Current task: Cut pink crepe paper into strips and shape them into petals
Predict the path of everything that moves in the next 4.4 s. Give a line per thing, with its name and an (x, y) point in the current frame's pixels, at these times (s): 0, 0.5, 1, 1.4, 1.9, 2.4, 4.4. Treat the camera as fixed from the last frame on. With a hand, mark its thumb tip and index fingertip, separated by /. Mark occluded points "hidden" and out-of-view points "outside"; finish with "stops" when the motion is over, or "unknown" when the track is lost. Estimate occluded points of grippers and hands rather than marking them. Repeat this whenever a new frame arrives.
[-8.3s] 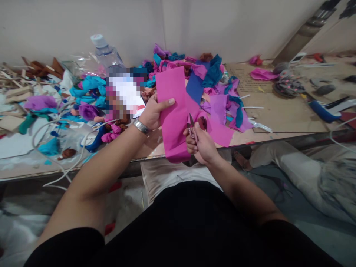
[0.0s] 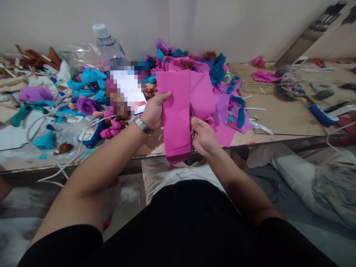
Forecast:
small metal thread snips: (192, 122) (192, 121) (192, 120) (192, 119) (192, 116) (192, 119) (192, 114)
right hand: (190, 118)/(187, 120) (191, 116)/(187, 118) (190, 114)/(187, 119) (191, 115)/(186, 117) (191, 114)/(188, 117) (189, 115)/(187, 114) (191, 112)/(188, 112)

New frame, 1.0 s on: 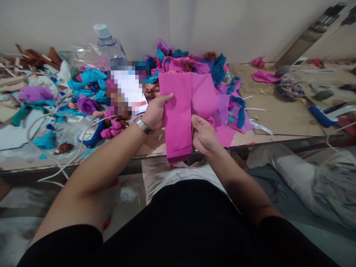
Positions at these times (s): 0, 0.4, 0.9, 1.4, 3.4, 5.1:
right hand: (191, 114)/(188, 119) (191, 115)/(187, 117) (191, 114)/(188, 117) (189, 115)/(187, 114) (192, 112)/(188, 112) (190, 111)/(188, 111)

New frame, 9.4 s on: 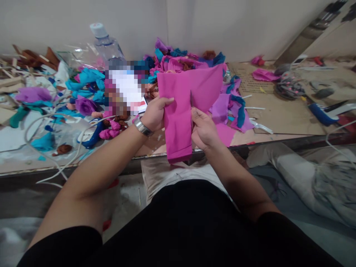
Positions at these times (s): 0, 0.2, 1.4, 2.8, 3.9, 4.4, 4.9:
small metal thread snips: (192, 107) (191, 106) (191, 118) (191, 110) (193, 107) stops
right hand: (190, 106)/(187, 112) (190, 104)/(187, 111) (192, 112)/(190, 118) (191, 106)/(187, 114) (194, 102)/(191, 115) (193, 104)/(189, 105) (192, 106)/(190, 99)

